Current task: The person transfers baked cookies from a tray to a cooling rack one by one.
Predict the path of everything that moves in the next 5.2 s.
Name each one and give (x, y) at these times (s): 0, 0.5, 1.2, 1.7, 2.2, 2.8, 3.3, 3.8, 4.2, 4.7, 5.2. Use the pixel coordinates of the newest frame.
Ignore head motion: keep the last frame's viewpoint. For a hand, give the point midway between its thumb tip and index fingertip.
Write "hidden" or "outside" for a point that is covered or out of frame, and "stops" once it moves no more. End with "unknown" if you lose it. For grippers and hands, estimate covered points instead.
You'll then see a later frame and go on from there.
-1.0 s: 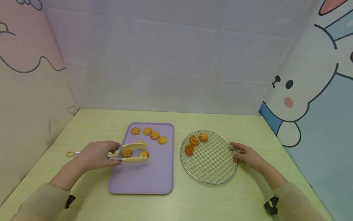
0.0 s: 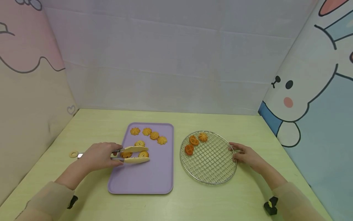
yellow-tipped metal tongs: (121, 160) (124, 158) (132, 151) (146, 151) (160, 154) (169, 160) (171, 160) (170, 161) (166, 158) (158, 155) (148, 151)
pale round swirl cookie: (144, 155) (147, 153) (156, 147) (169, 148) (182, 152) (190, 160) (191, 162) stops
left hand: (122, 157) (123, 156) (132, 149) (144, 150) (160, 151) (169, 157) (171, 158) (170, 157) (166, 155) (159, 152) (149, 149)

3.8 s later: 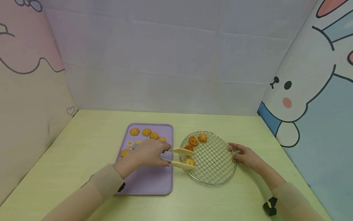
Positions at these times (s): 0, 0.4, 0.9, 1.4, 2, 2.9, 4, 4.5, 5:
yellow-tipped metal tongs: (169, 161) (166, 159) (158, 156) (148, 151) (130, 151) (104, 152) (103, 154) (104, 153) (106, 150)
golden chocolate chip cookie: (125, 153) (125, 153) (125, 153) (125, 153) (125, 153) (125, 153) (127, 153) (127, 153) (132, 149)
left hand: (169, 158) (165, 156) (159, 153) (148, 149) (130, 150) (105, 150) (103, 154) (102, 154) (106, 151)

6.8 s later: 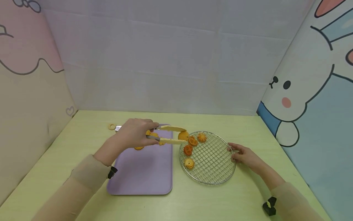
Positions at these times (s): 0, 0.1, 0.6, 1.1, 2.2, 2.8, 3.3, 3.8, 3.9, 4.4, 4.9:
yellow-tipped metal tongs: (157, 139) (160, 140) (173, 148) (179, 153) (177, 150) (169, 143) (160, 139) (149, 139) (146, 139) (132, 144) (121, 148)
golden chocolate chip cookie: (184, 136) (186, 138) (196, 147) (200, 154) stops
left hand: (157, 137) (160, 138) (173, 145) (179, 150) (178, 146) (169, 140) (160, 136) (149, 135) (146, 136) (132, 140) (121, 145)

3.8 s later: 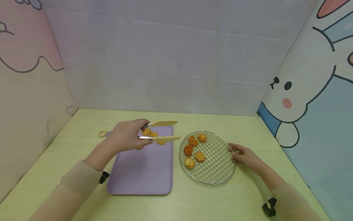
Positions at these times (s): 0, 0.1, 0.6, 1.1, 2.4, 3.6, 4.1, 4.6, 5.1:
yellow-tipped metal tongs: (149, 138) (146, 139) (132, 144) (122, 148) (119, 151) (119, 149) (124, 144) (131, 138) (142, 133)
pale round swirl cookie: (140, 148) (140, 148) (140, 148) (140, 148) (139, 144) (139, 142) (142, 137) (150, 131) (161, 126)
left hand: (149, 135) (146, 135) (132, 139) (121, 144) (118, 149) (119, 149) (123, 143) (131, 137) (142, 131)

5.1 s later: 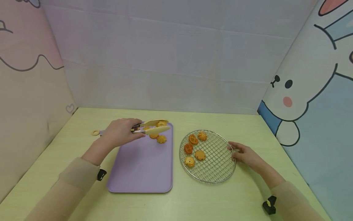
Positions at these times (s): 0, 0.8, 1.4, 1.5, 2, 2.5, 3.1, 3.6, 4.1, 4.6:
yellow-tipped metal tongs: (142, 132) (167, 129) (184, 136) (186, 137) (193, 144) (193, 146) (193, 146) (190, 142) (184, 137) (173, 133)
pale round swirl cookie: (162, 125) (187, 123) (203, 131) (205, 133) (209, 141) (209, 144) (207, 148) stops
left hand: (142, 130) (167, 128) (184, 135) (186, 137) (192, 142) (193, 143) (192, 142) (189, 138) (183, 134) (172, 129)

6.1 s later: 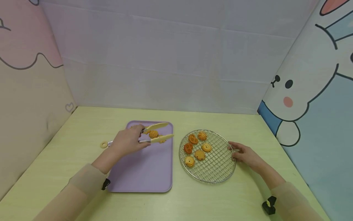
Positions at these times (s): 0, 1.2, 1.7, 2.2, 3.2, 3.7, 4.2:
yellow-tipped metal tongs: (148, 141) (147, 147) (147, 147) (146, 147) (146, 145) (149, 141) (156, 137)
golden flower-shaped cookie: (162, 141) (161, 140) (162, 141) (163, 142) (163, 140) (167, 136) (175, 132)
left hand: (146, 138) (146, 143) (146, 143) (145, 144) (145, 144) (149, 139) (155, 136)

